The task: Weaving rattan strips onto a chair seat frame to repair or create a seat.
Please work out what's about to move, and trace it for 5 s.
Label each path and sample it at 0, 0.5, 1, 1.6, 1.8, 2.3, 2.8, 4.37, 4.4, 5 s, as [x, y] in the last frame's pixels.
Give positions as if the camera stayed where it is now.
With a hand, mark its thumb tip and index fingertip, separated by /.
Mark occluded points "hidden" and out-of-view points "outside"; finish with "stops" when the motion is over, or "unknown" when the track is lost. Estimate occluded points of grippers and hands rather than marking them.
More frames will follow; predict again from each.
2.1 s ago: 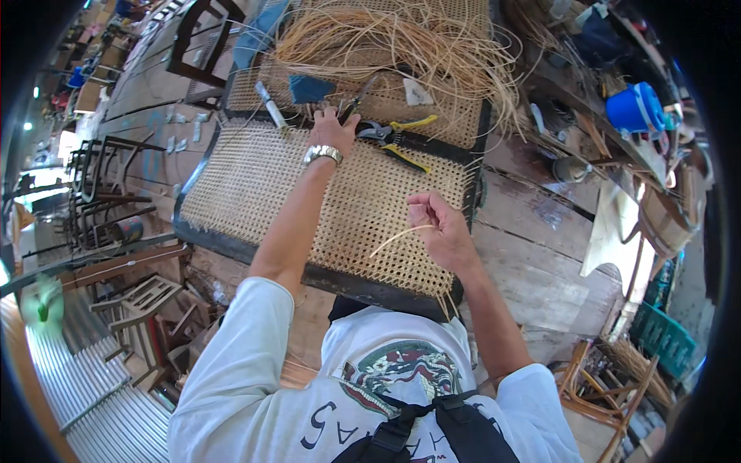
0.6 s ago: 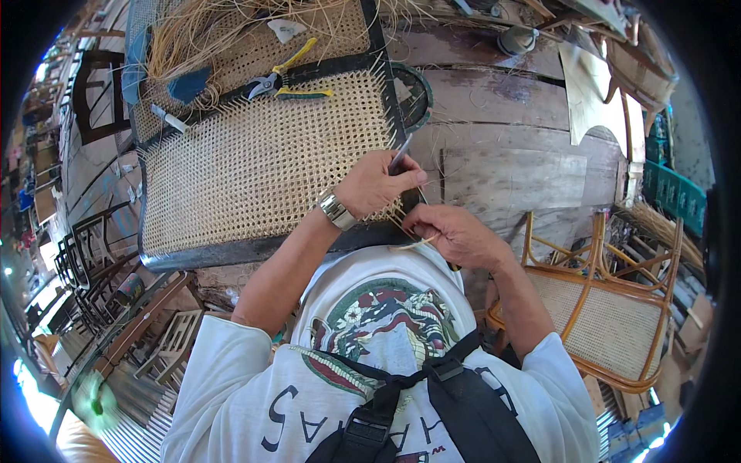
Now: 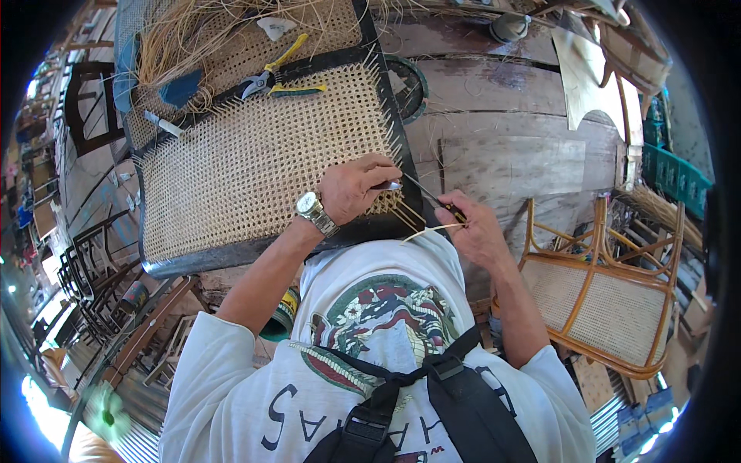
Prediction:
awl with black and yellow handle: [438, 201] [429, 201] [432, 201] [459, 187] [444, 193] [429, 186] hidden [421, 137] [424, 135] [287, 66]
small metal tweezers: [388, 185] [391, 191] [399, 180] [388, 172] [389, 206] [394, 203] [371, 193] [372, 195] [373, 195] [306, 198]
long thin rattan strip: [433, 228] [428, 230] [434, 230] [448, 215] [439, 222] [431, 217] [401, 192] [400, 186] [411, 178] [366, 170]
left hand: [381, 186]/[396, 176] [376, 189]/[396, 174] [387, 186]/[393, 175] [386, 183]/[383, 167] [399, 222]/[395, 181] [402, 226]/[398, 181] [384, 216]/[377, 182] [383, 221]/[376, 181] [383, 222]/[376, 182] [335, 197]/[322, 174]
right hand: [443, 211]/[444, 201] [434, 213]/[432, 201] [441, 217]/[438, 205] [466, 202]/[463, 182] [452, 209]/[445, 188] [446, 199]/[437, 181] [422, 164]/[422, 162] [407, 145]/[419, 131] [411, 141]/[423, 125] [336, 84]/[355, 86]

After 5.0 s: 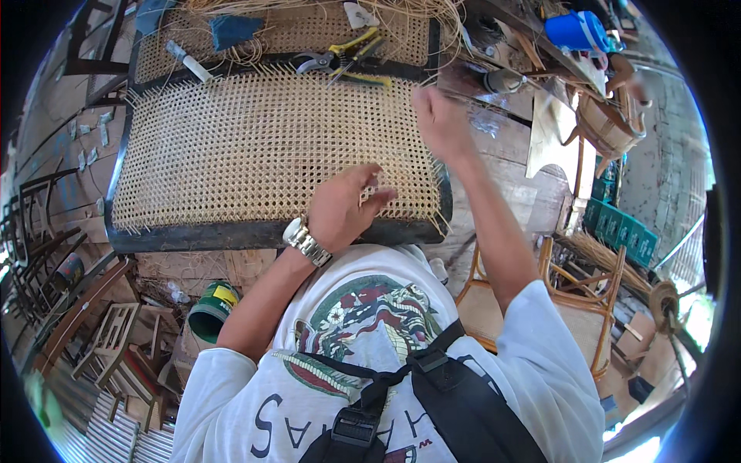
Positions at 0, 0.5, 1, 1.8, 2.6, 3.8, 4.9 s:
small metal tweezers: [370, 189] [346, 140] [336, 132] [391, 199] [384, 199] [382, 198] [366, 186]
long thin rattan strip: [424, 178] [393, 165] [421, 179] [420, 219] [403, 220] [404, 206] [400, 206]
left hand: [391, 195]/[377, 171] [384, 148]/[386, 150] [366, 132]/[371, 139] [413, 218]/[408, 216] [379, 199]/[367, 198] [392, 207]/[379, 197] [364, 197]/[350, 192]
right hand: [414, 95]/[422, 103] [407, 184]/[410, 178] [475, 234]/[473, 236] [429, 228]/[423, 218] [420, 257]/[419, 253] [416, 204]/[414, 204] [412, 211]/[415, 210]

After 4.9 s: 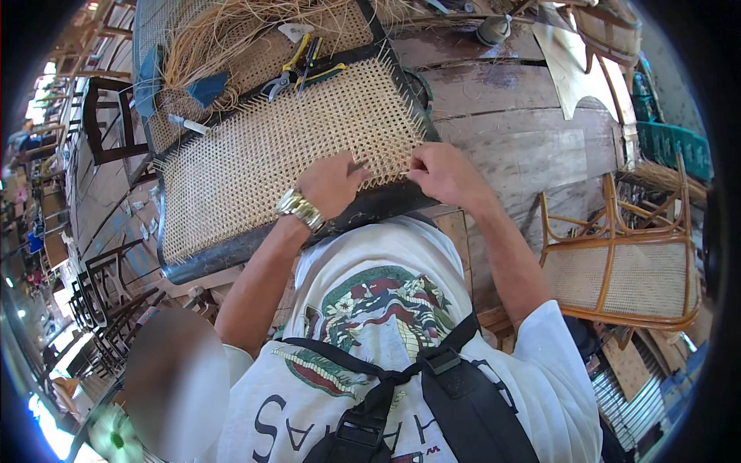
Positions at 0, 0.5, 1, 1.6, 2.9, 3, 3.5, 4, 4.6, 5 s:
small metal tweezers: [357, 167] [378, 169] [314, 119] [379, 169] hidden hidden [379, 164] [374, 171] hidden hidden
long thin rattan strip: [397, 174] [403, 177] [385, 159] [398, 169] [338, 129] [340, 118] [396, 162] [385, 165] [375, 159] [338, 119]
left hand: [358, 177]/[346, 177] [391, 176]/[383, 170] [344, 125]/[339, 124] [374, 166]/[366, 164] [303, 117]/[271, 121] [327, 116]/[292, 113] [372, 163]/[365, 163] [374, 172]/[359, 174] [354, 150]/[329, 150] [328, 127]/[303, 124]
right hand: [410, 174]/[416, 173] [415, 180]/[419, 178] [425, 153]/[434, 122] [411, 163]/[418, 164] [371, 142]/[372, 135] [359, 123]/[352, 122] [410, 157]/[421, 160] [395, 161]/[406, 159] [394, 168]/[397, 166] [343, 122]/[335, 117]

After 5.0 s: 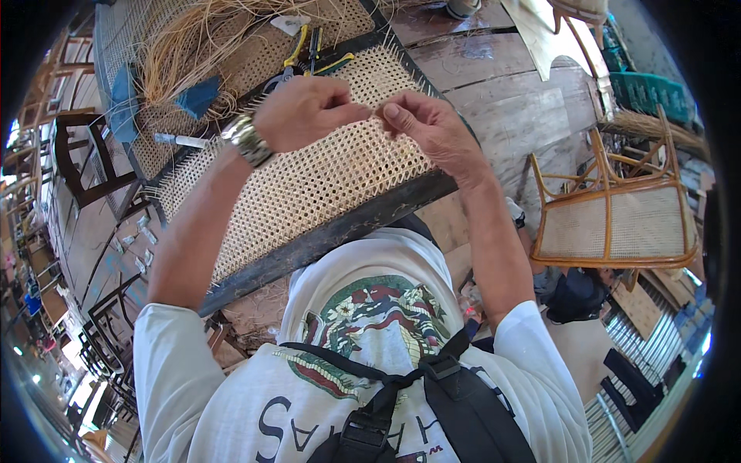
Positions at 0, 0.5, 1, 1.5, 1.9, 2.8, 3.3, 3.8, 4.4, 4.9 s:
small metal tweezers: hidden hidden [403, 154] [388, 143] [373, 132] hidden hidden hidden hidden hidden
long thin rattan strip: [376, 111] [414, 148] [410, 149] [380, 137] [394, 129] [404, 148] [403, 143] [414, 140] [407, 144] [403, 146]
left hand: [366, 121]/[332, 120] [393, 150]/[380, 148] [393, 154]/[384, 158] [347, 123]/[321, 130] [375, 128]/[355, 134] [385, 152]/[379, 155] [395, 152]/[378, 149] [389, 152]/[385, 148] [391, 150]/[376, 162] [392, 150]/[378, 168]
right hand: [388, 115]/[372, 109] [425, 142]/[433, 141] [414, 147]/[425, 147] [417, 149]/[420, 149] [410, 126]/[413, 131] [414, 142]/[421, 144] [412, 139]/[418, 138] [412, 142]/[415, 138] [411, 143]/[418, 140] [411, 146]/[417, 144]

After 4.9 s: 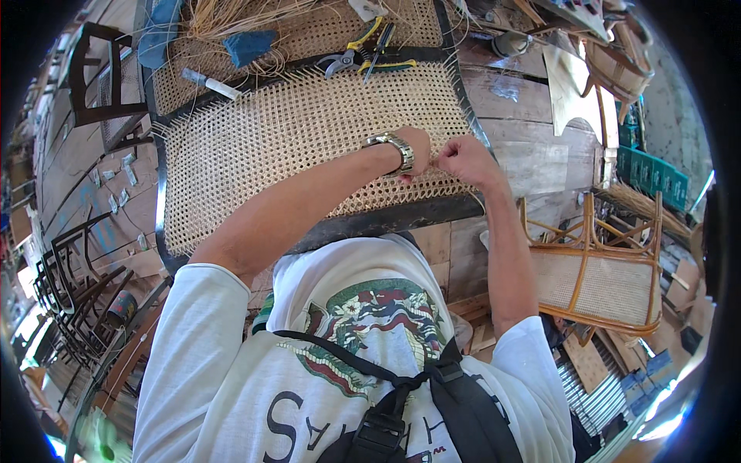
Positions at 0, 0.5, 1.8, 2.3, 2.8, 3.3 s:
small metal tweezers: hidden hidden [398, 139] [353, 120] [274, 78] [269, 85]
long thin rattan strip: [433, 163] [433, 162] [438, 171] [391, 142] [310, 90] [332, 124]
left hand: [423, 164]/[406, 176] [416, 164]/[400, 171] [396, 148]/[388, 140] [378, 123]/[371, 131] [297, 80]/[293, 86] [290, 85]/[283, 91]
right hand: [439, 165]/[444, 165] [441, 161]/[444, 161] [485, 212]/[515, 207] [405, 152]/[403, 147] [327, 104]/[325, 96] [418, 162]/[434, 131]

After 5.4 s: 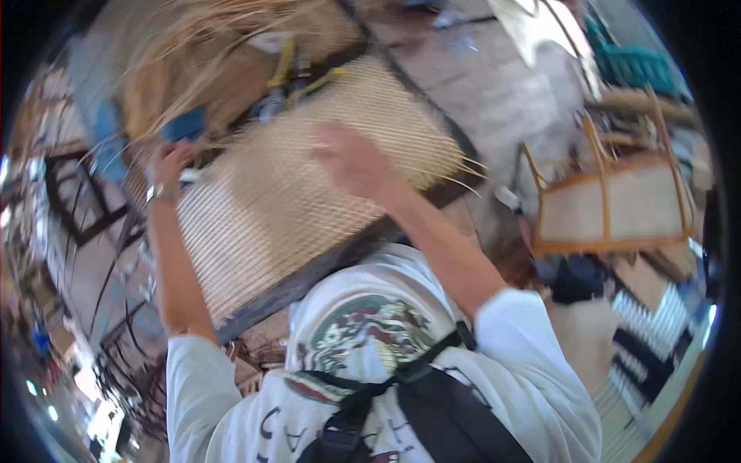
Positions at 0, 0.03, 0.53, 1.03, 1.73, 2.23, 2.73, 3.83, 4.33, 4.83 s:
small metal tweezers: hidden hidden [172, 157] hidden hidden hidden hidden [228, 137] hidden hidden
long thin rattan strip: hidden hidden [222, 148] [221, 150] [219, 154] [264, 148] [249, 141] [317, 147] [395, 163] [445, 177]
small folded blue cloth: [184, 124] [184, 124] [184, 124] [184, 124] [296, 114] [405, 152] [407, 169] [383, 157] [439, 184] [483, 208]
left hand: [179, 150]/[176, 151] [180, 150]/[176, 150] [191, 146]/[185, 154] [180, 135]/[167, 146] [282, 145]/[289, 136] [179, 131]/[181, 114] [122, 121]/[117, 115] [249, 132]/[230, 135] [297, 121]/[301, 121] [143, 179]/[153, 187]
right hand: [313, 154]/[311, 145] [330, 155]/[326, 146] [421, 153]/[432, 129] [317, 151]/[318, 142] [301, 111]/[297, 110] [414, 146]/[413, 133] [420, 164]/[415, 151] [366, 162]/[367, 155] unknown

